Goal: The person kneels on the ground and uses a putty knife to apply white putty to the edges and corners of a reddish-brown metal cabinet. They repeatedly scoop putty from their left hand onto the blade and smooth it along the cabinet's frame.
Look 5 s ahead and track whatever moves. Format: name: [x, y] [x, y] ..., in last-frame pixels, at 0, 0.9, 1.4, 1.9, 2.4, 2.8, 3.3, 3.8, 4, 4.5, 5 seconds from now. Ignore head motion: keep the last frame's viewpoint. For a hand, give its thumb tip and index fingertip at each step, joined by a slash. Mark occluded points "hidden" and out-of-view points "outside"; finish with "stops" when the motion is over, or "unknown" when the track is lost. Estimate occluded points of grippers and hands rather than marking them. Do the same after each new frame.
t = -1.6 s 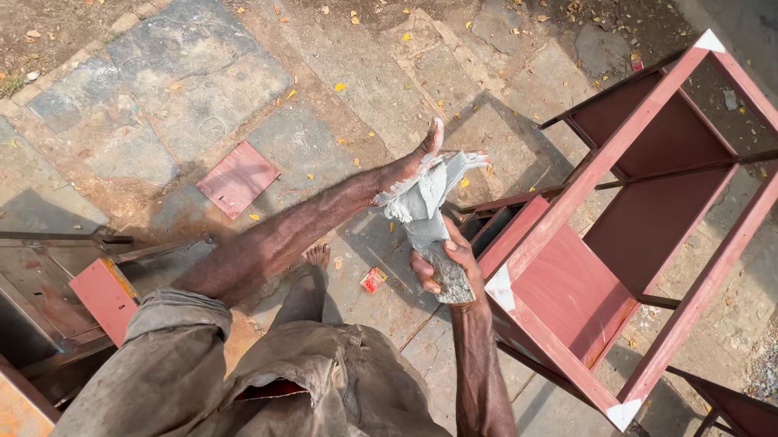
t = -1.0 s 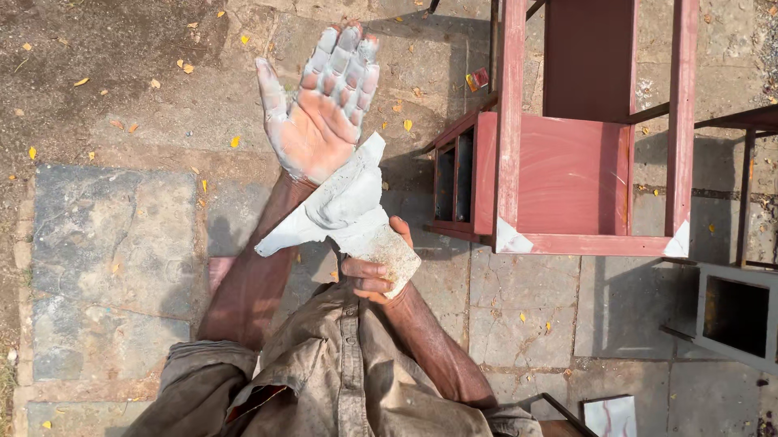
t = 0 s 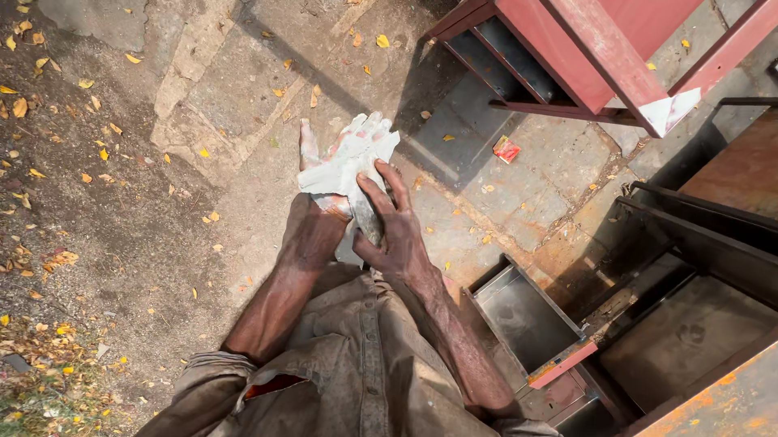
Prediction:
wide putty knife: [356, 188] [437, 149] [421, 122] [417, 122] [423, 124] [435, 118] [416, 94] [425, 110] [407, 116] [465, 117] [510, 40]
left hand: [349, 214]/[344, 173] [368, 56]/[401, 85] [426, 66]/[445, 90] [439, 85]/[453, 80] [432, 88]/[458, 73] [434, 42]/[454, 69] [404, 55]/[436, 68] [421, 53]/[435, 60] [438, 65]/[440, 82] [388, 52]/[407, 67] [372, 50]/[392, 63]
right hand: [363, 235]/[363, 179] [439, 159]/[433, 146] [428, 135]/[427, 120] [430, 133]/[411, 119] [434, 136]/[417, 122] [447, 135]/[433, 119] [403, 119]/[420, 94] [415, 130]/[431, 110] [405, 134]/[414, 112] [466, 138]/[467, 120] [485, 45]/[500, 50]

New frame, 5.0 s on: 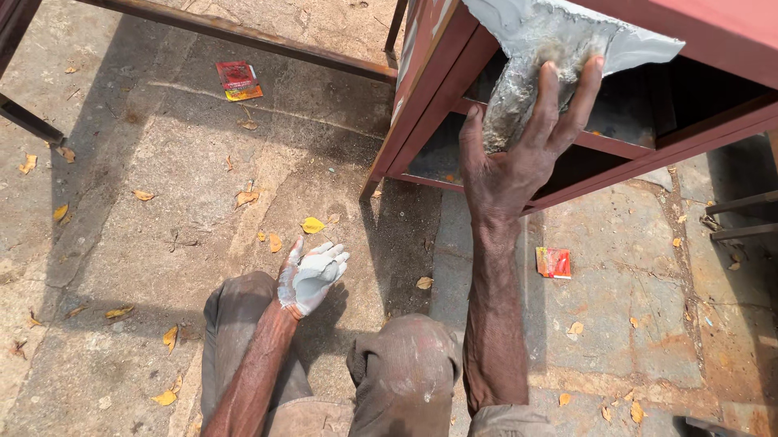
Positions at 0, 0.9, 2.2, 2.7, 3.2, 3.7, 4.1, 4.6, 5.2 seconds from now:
wide putty knife: [541, 58] [567, 74] [516, 62] [550, 42] [564, 53] [564, 38] [542, 205] [401, 252] [639, 125]
left hand: [296, 237]/[335, 238] [304, 250]/[339, 252] [311, 256]/[341, 258] [310, 258]/[340, 261] [314, 257]/[344, 260] [312, 261]/[341, 264] [313, 217]/[355, 203] [341, 200]/[384, 173] [300, 227]/[344, 212]
right hand: [481, 110]/[541, 76] [502, 121]/[565, 97] [458, 102]/[517, 76] [484, 92]/[549, 63] [491, 111]/[558, 88] [494, 102]/[557, 69] [565, 251]/[532, 198] [408, 301]/[412, 252] [628, 193]/[646, 122]

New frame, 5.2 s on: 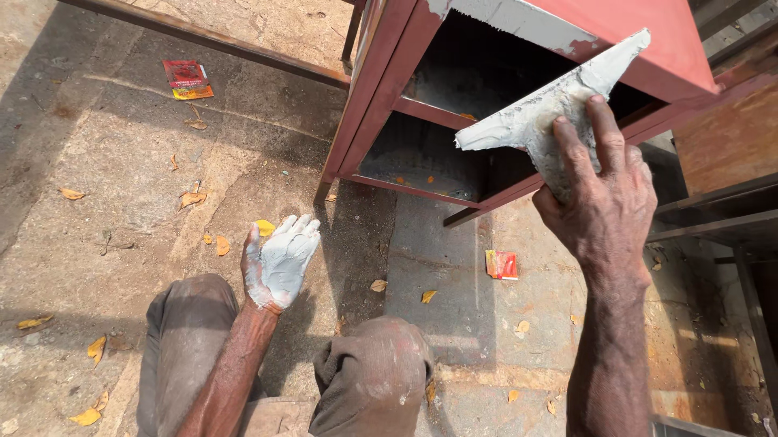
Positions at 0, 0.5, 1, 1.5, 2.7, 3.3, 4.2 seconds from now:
wide putty knife: [557, 127] [437, 119] [431, 256] [383, 256] [526, 110] [569, 85] [619, 123]
left hand: [248, 227]/[297, 213] [232, 220]/[285, 199] [275, 188]/[342, 183] [348, 194]/[349, 187] [283, 244]/[311, 251] [285, 247]/[313, 255] [284, 253]/[311, 261]
right hand: [552, 189]/[561, 124] [454, 197]/[448, 127] [449, 273]/[436, 264] [386, 294]/[392, 246] [482, 152]/[535, 119] [512, 146]/[573, 105] [559, 162]/[621, 143]

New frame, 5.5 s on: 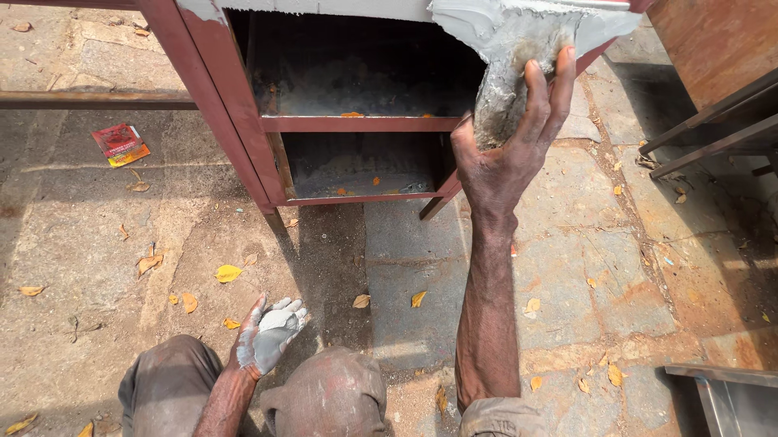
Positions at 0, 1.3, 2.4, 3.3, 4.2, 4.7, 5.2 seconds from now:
wide putty knife: [520, 51] [513, 62] [408, 245] [429, 92] [413, 269] [406, 262] [557, 110]
left hand: [258, 299]/[289, 299] [268, 305]/[297, 307] [215, 240]/[276, 207] [216, 291]/[263, 266] [237, 251]/[294, 226] [257, 243]/[303, 230] [204, 310]/[255, 288]
right hand: [476, 119]/[526, 74] [464, 131]/[512, 81] [407, 292]/[412, 238] [440, 141]/[435, 91] [433, 286]/[416, 276] [411, 293]/[399, 253] [512, 152]/[576, 102]

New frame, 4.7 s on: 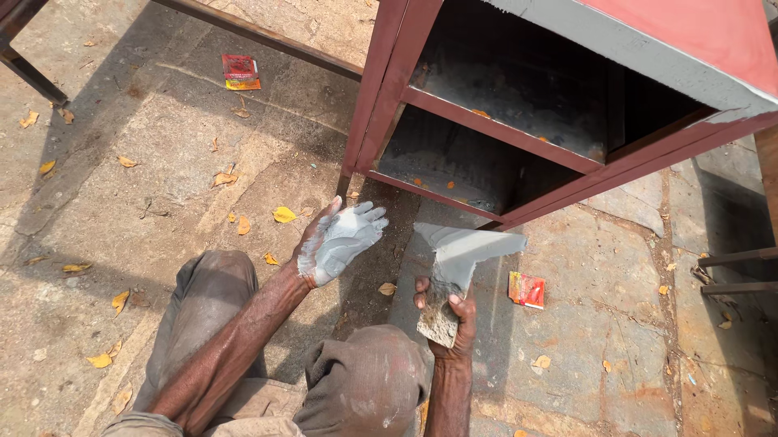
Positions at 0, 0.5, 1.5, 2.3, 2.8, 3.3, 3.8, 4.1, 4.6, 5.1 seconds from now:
wide putty knife: [453, 269] [667, 181] [482, 157] [389, 265] [374, 294] [408, 250] [371, 281] [355, 279] [438, 211] [431, 142]
left hand: [331, 200]/[367, 205] [260, 238]/[303, 240] [254, 226]/[298, 224] [411, 200]/[422, 196] [332, 177]/[387, 177] [323, 187]/[364, 202] [299, 197]/[352, 192] [365, 210]/[362, 220] [289, 226]/[321, 240] [271, 245]/[306, 255]
right hand: [449, 298]/[449, 259] [608, 203]/[686, 181] [467, 218]/[481, 157] [421, 274]/[380, 267] [407, 301]/[376, 323] [391, 287]/[407, 242] [371, 321]/[373, 273] [361, 321]/[368, 275] [412, 254]/[442, 225] [394, 164]/[427, 154]

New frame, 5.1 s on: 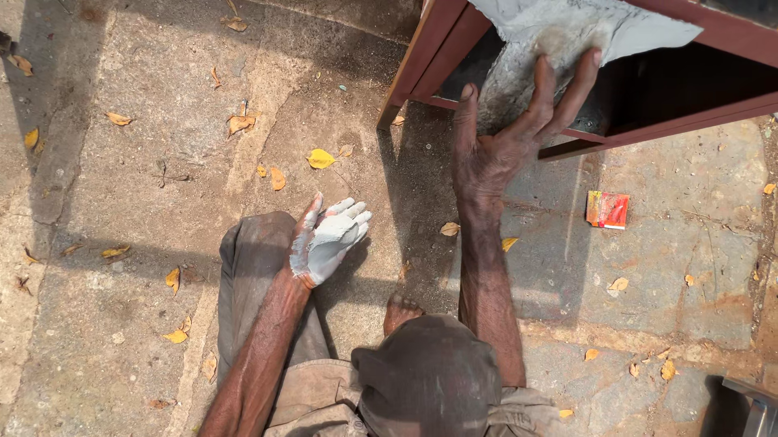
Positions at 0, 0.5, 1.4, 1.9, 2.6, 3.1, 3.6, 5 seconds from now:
wide putty knife: [545, 46] [519, 54] [558, 40] [526, 51] [561, 32] [565, 42] [528, 66] [508, 237]
left hand: [314, 198]/[352, 200] [317, 202]/[354, 204] [322, 206]/[357, 207] [324, 209]/[358, 212] [326, 210]/[359, 214] [333, 210]/[364, 214] [336, 206]/[363, 205] [329, 177]/[401, 152]
right hand: [476, 86]/[542, 72] [461, 89]/[525, 75] [486, 85]/[555, 66] [464, 80]/[529, 63] [487, 63]/[562, 48] [492, 86]/[566, 68] [475, 107]/[537, 79] [526, 278]/[500, 233]

